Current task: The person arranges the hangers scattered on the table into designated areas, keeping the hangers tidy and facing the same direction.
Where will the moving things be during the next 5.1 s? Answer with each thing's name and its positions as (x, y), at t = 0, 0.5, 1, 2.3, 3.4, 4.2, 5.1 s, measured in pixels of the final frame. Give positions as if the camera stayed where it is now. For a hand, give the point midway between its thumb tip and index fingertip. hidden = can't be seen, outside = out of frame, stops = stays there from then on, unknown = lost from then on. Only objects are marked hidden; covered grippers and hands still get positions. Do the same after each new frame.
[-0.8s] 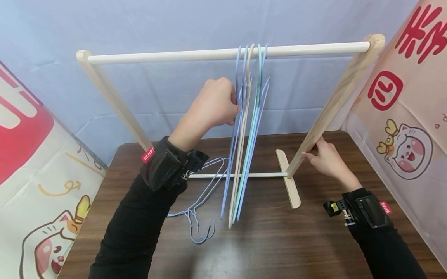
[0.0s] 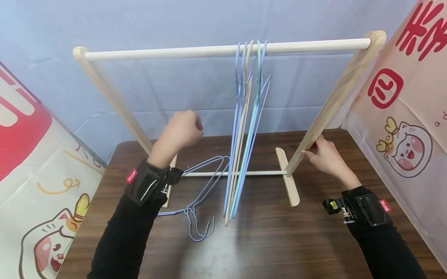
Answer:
light blue wire hanger: (185, 188) (185, 188) (185, 188) (182, 189) (177, 189) (175, 183) (170, 194)
left hand: (204, 133) (193, 168) (184, 197) (183, 208) (185, 204) (191, 197) (178, 184)

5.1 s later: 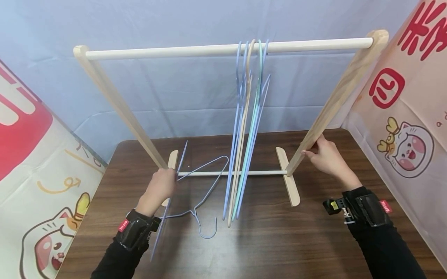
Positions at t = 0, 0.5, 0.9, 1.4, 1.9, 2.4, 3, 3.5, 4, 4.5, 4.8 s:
light blue wire hanger: (171, 194) (176, 181) (182, 169) (193, 152) (212, 134) (221, 129) (228, 131) (231, 132) stops
left hand: (179, 183) (180, 175) (189, 164) (199, 145) (217, 125) (229, 111) (238, 109) (240, 109) (229, 114) (213, 138) (205, 154)

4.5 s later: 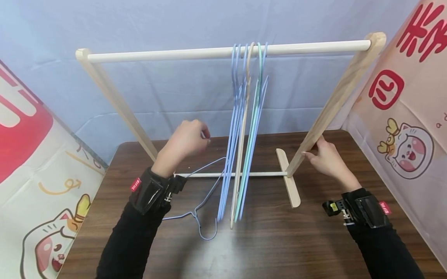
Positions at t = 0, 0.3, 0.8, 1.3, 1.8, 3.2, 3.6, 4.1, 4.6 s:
light blue wire hanger: (187, 191) (187, 191) (187, 191) (187, 191) (184, 191) (181, 189) (177, 184) (174, 183) (176, 176)
left hand: (213, 140) (206, 155) (198, 183) (191, 208) (193, 211) (192, 199) (184, 190) (176, 184) (173, 179)

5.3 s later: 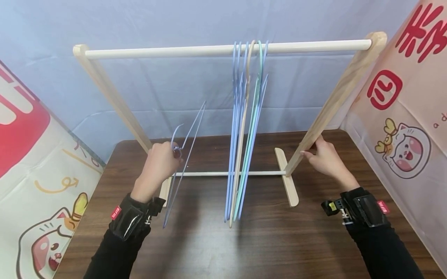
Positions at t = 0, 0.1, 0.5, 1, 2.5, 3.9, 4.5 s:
light blue wire hanger: (182, 158) (184, 155) (189, 149) (205, 136) (220, 128) (222, 135) hidden
left hand: (184, 158) (186, 155) (192, 148) (206, 131) (226, 108) (230, 113) unknown

